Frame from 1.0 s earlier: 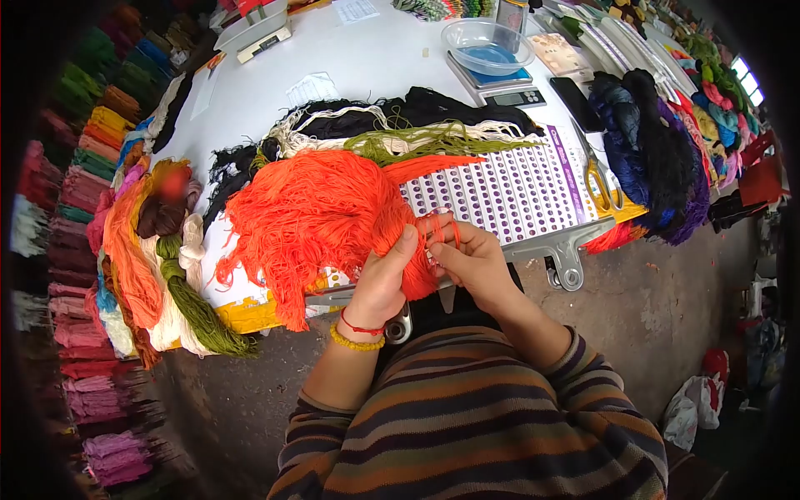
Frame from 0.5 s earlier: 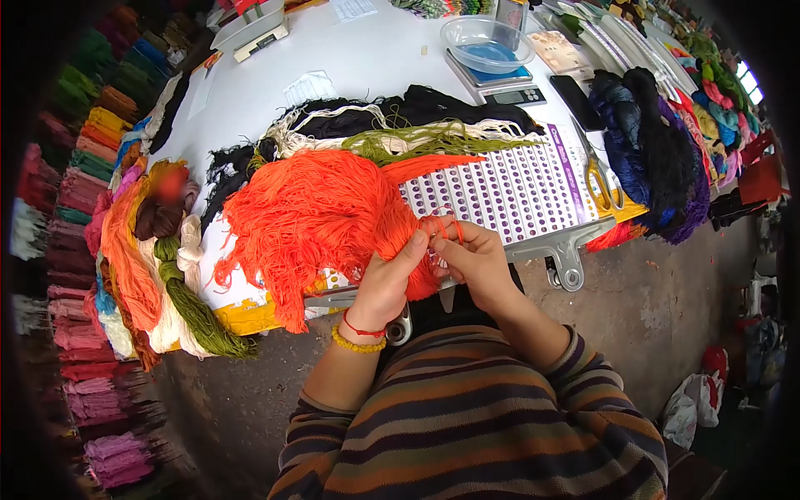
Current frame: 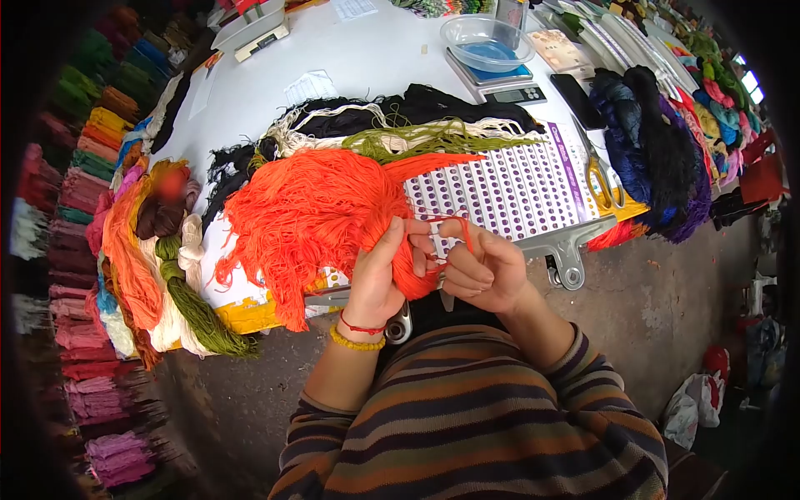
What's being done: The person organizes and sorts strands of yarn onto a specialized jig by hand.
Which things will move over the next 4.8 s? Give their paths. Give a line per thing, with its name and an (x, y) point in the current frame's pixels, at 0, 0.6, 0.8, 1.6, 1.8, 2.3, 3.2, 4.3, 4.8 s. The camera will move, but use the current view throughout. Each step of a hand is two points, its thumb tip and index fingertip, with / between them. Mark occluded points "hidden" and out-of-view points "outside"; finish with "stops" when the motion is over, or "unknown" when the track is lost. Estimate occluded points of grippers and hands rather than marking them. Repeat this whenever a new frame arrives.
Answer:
large orange yarn skein: (325, 222) (326, 221) (328, 221) (333, 217) (318, 213) (279, 224) (351, 177) (343, 182) (360, 175)
thin bunch of orange yarn strands: (465, 234) (453, 233) (455, 231) (466, 222) (473, 201) (523, 167) (548, 142) (533, 155) (536, 151)
left hand: (392, 223)/(422, 229) (406, 228)/(443, 220) (404, 227)/(439, 222) (393, 221)/(408, 234) (328, 201)/(332, 218) (189, 214)/(193, 215) (498, 152)/(501, 156) (466, 150)/(464, 145) (491, 142)/(501, 149)
right hand: (476, 236)/(452, 243) (433, 246)/(430, 250) (436, 243)/(432, 250) (469, 239)/(468, 248) (490, 204)/(495, 204) (648, 152)/(646, 155) (510, 155)/(511, 152) (507, 161)/(512, 153) (511, 157)/(515, 153)

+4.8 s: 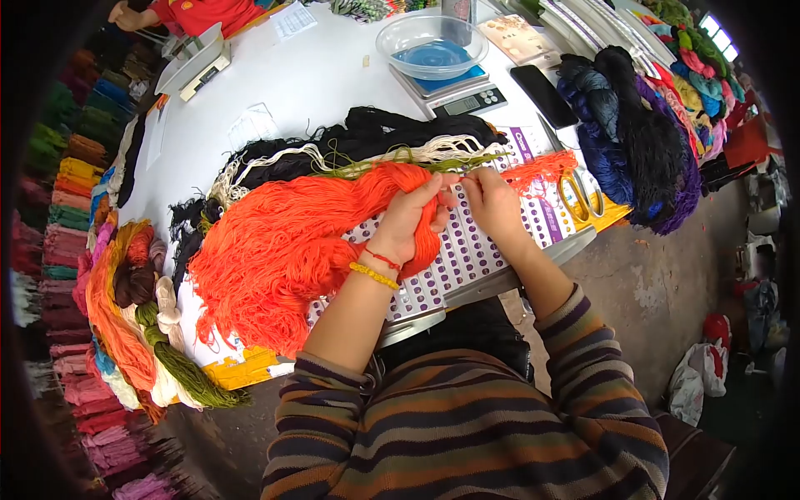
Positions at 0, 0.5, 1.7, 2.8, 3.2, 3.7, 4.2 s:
large orange yarn skein: (298, 244) (285, 247) (267, 321) stops
thin bunch of orange yarn strands: (494, 179) (455, 183) (374, 233) stops
left hand: (438, 179)/(452, 182) (340, 199)/(337, 212) (334, 303)/(380, 285) (349, 328)/(375, 320) (362, 329)/(373, 307) (355, 327)/(363, 316) (331, 318)/(359, 315)
right hand: (467, 185)/(471, 178) (456, 200)/(461, 167) (400, 310)/(393, 309) (423, 319)/(402, 342) (379, 327)/(371, 321) (381, 333)/(379, 334) (407, 331)/(387, 334)

